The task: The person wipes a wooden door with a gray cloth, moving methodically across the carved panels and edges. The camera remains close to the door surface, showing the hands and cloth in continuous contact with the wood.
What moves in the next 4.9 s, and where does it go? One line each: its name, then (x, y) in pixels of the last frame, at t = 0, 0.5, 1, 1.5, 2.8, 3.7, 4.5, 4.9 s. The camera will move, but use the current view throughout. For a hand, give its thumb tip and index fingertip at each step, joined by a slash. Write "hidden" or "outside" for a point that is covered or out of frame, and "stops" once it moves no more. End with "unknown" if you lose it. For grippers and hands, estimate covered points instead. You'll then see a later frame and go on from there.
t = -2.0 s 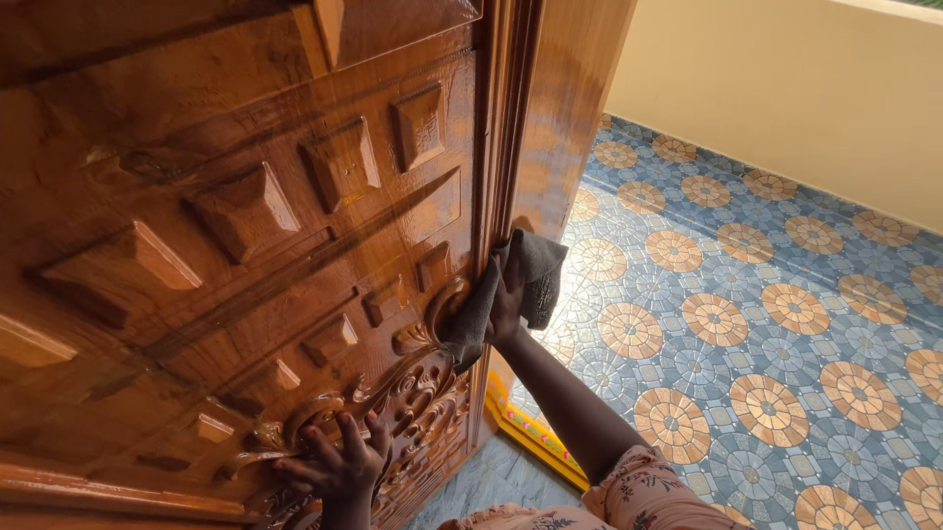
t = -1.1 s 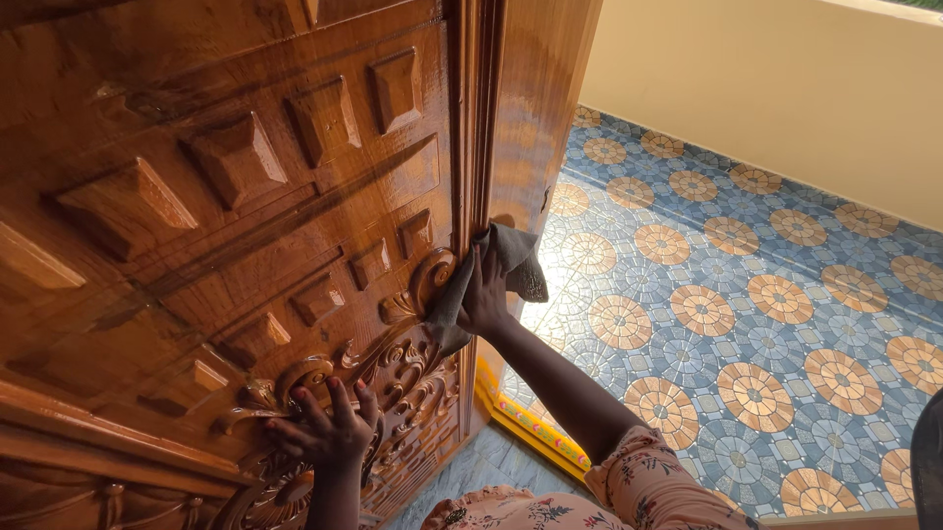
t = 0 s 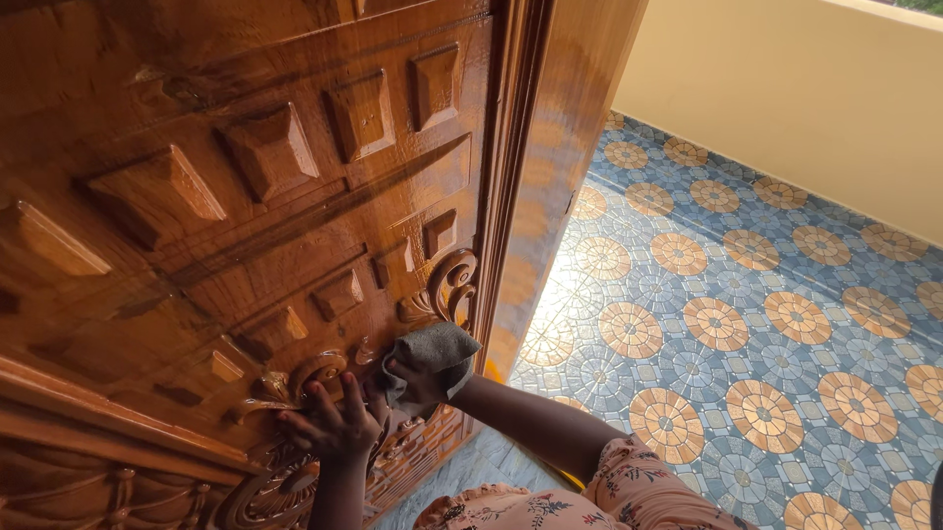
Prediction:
gray cloth: (429, 361) (432, 355) (495, 260) (501, 311) (416, 309) (433, 374) (511, 295) (478, 322)
right hand: (395, 396)/(381, 369) (398, 385)/(389, 359) (451, 280)/(472, 225) (469, 311)/(490, 276) (367, 338)/(385, 283) (404, 390)/(388, 374) (474, 302)/(482, 276) (444, 340)/(452, 307)

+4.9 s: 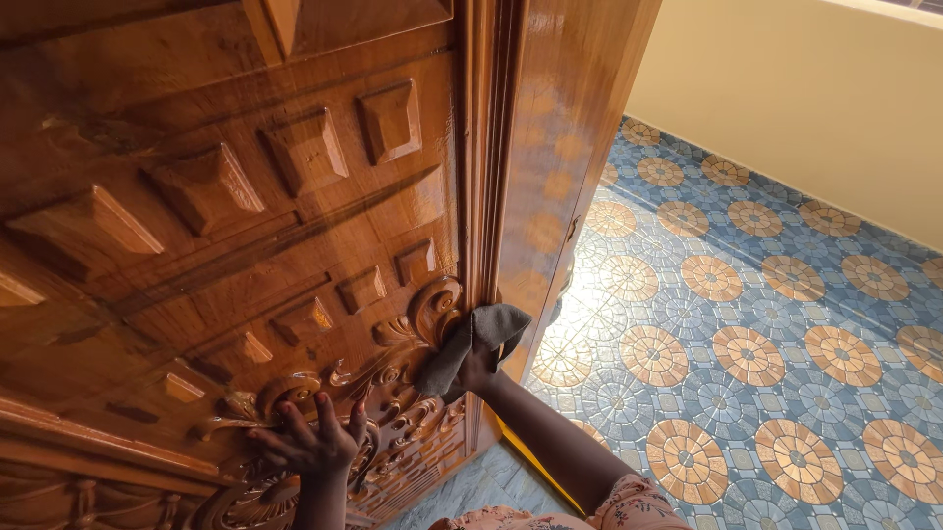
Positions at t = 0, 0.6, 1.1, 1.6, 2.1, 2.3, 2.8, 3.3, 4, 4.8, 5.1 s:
gray cloth: (474, 344) (463, 295) (423, 290) (215, 388) (123, 433) (102, 447) (34, 487) outside outside outside outside
left hand: (359, 408)/(317, 392) (350, 412)/(308, 400) (349, 425)/(309, 415) (316, 468)/(290, 453) outside outside (172, 510)/(61, 468) outside outside (82, 489)/outside (221, 484)/(134, 493)
right hand: (439, 360)/(449, 328) (413, 325)/(424, 285) (359, 333)/(370, 282) (170, 440)/(172, 362) (79, 483)/(47, 423) (75, 494)/(27, 446) outside (102, 460)/(91, 407) (123, 439)/(126, 381) (119, 441)/(127, 379) (106, 439)/(109, 379)

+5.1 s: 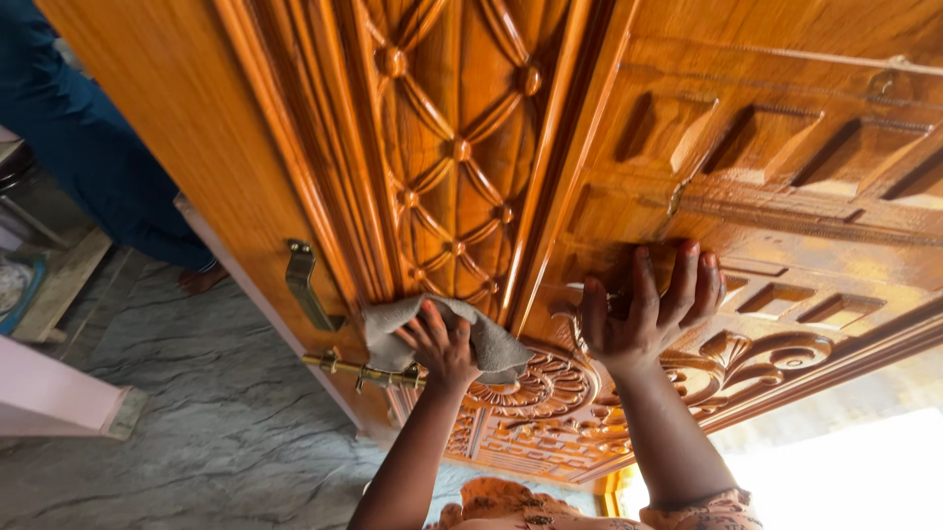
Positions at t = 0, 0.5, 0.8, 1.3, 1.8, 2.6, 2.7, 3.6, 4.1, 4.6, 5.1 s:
gray cloth: (441, 336) (439, 322) (430, 224) (445, 312) (440, 365) (547, 303) (547, 319) (718, 357) (770, 375) (638, 412) (606, 374)
left hand: (502, 351)/(462, 309) (508, 323)/(459, 287) (540, 235)/(456, 162) (501, 324)/(464, 287) (492, 376)/(452, 354) (601, 295)/(588, 255) (599, 320)/(589, 282) (781, 376)/(793, 330) (861, 404)/(875, 359) (702, 441)/(718, 412) (660, 407)/(678, 367)
right hand: (595, 282)/(643, 249) (572, 284)/(634, 247) (556, 305)/(606, 269) (545, 359)/(591, 332) (547, 352)/(593, 331) (613, 379)/(656, 365) (658, 386)/(711, 374) (816, 405)/(859, 386) (836, 448)/(897, 418) (760, 436)/(814, 391) (748, 409)/(791, 392)

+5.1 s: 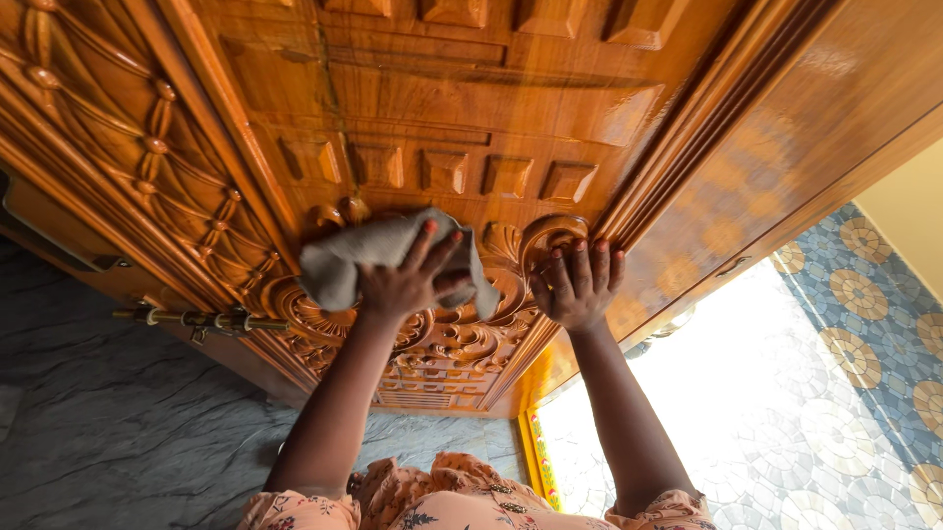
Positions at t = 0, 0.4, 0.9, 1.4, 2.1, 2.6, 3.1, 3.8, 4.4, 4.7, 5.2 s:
gray cloth: (392, 261) (339, 245) (415, 314) (499, 272) (463, 321) (337, 269) (380, 299) (352, 289) (337, 278) (372, 315) (385, 291)
left hand: (463, 289)/(453, 240) (386, 239)/(338, 196) (458, 312)/(435, 280) (557, 285)/(568, 253) (465, 297)/(509, 300) (397, 283)/(363, 237) (426, 302)/(386, 264) (396, 294)/(371, 250) (378, 271)/(339, 243) (416, 321)/(427, 295) (433, 300)/(445, 281)
right hand: (533, 274)/(556, 246) (535, 274)/(557, 247) (535, 273)/(557, 244) (575, 292)/(593, 247) (547, 288)/(582, 245) (551, 278)/(583, 244) (546, 272)/(589, 245) (507, 306)/(538, 288) (505, 307)/(536, 288) (500, 304)/(530, 285) (464, 330)/(508, 304)

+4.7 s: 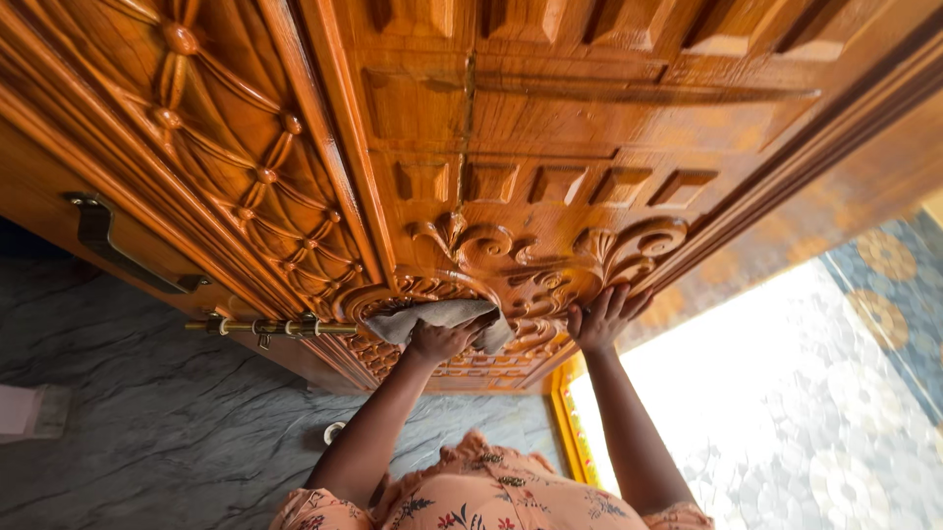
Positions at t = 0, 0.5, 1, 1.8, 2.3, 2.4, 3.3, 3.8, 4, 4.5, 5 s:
gray cloth: (438, 321) (463, 301) (486, 288) (503, 274) (649, 265) (682, 258) (766, 219) (634, 321) (604, 338) (691, 279) (683, 240)
left hand: (482, 325)/(491, 297) (510, 306)/(528, 289) (525, 299)/(532, 268) (451, 307)/(460, 285) (467, 279)/(456, 248) (469, 278)/(457, 248) (469, 281)/(456, 249) (470, 282)/(457, 251) (474, 278)/(462, 246) (484, 285)/(489, 258) (480, 287)/(485, 259)
right hand: (574, 306)/(610, 286) (552, 338)/(599, 311) (453, 368)/(495, 316) (480, 264)/(542, 231) (691, 226)/(759, 196) (731, 219)/(806, 201) (731, 217)/(791, 176) (605, 316)/(637, 292) (575, 332)/(609, 309) (651, 274)/(711, 242) (645, 233)/(692, 226)

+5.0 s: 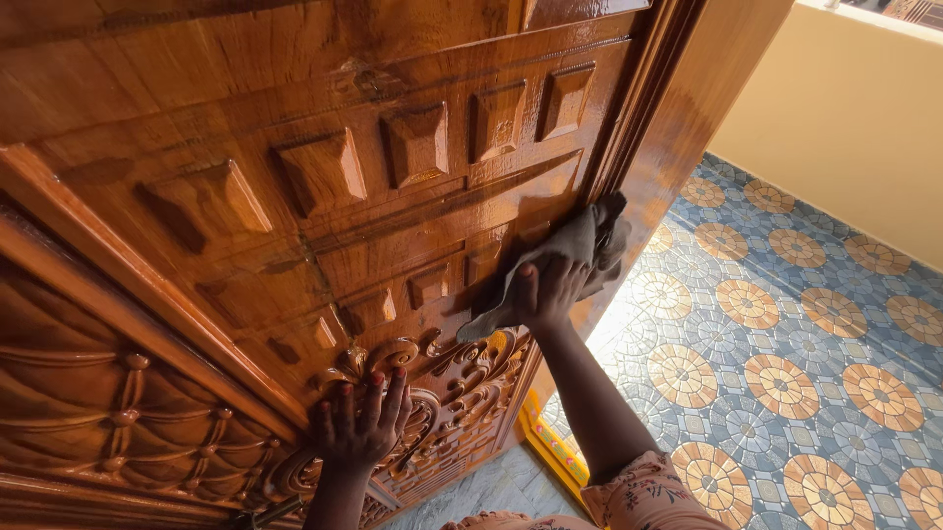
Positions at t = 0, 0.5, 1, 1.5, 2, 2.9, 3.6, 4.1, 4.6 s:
gray cloth: (557, 265) (467, 373) (501, 373) (502, 320) (390, 389) (526, 345) (446, 408) (464, 388) (467, 379)
left hand: (407, 390)/(400, 366) (400, 399)/(392, 373) (393, 402)/(376, 383) (393, 416)/(349, 414) (394, 475)/(334, 448) (403, 426)/(366, 394) (404, 430)/(360, 398) (513, 441)/(475, 410) (478, 377)/(438, 357)
right hand: (526, 271)/(558, 252) (431, 394)/(437, 358) (479, 395)/(481, 366) (457, 333)/(488, 285) (347, 420)/(338, 383) (481, 359)/(500, 319) (409, 433)/(408, 395) (474, 414)/(455, 394) (542, 345)/(545, 328)

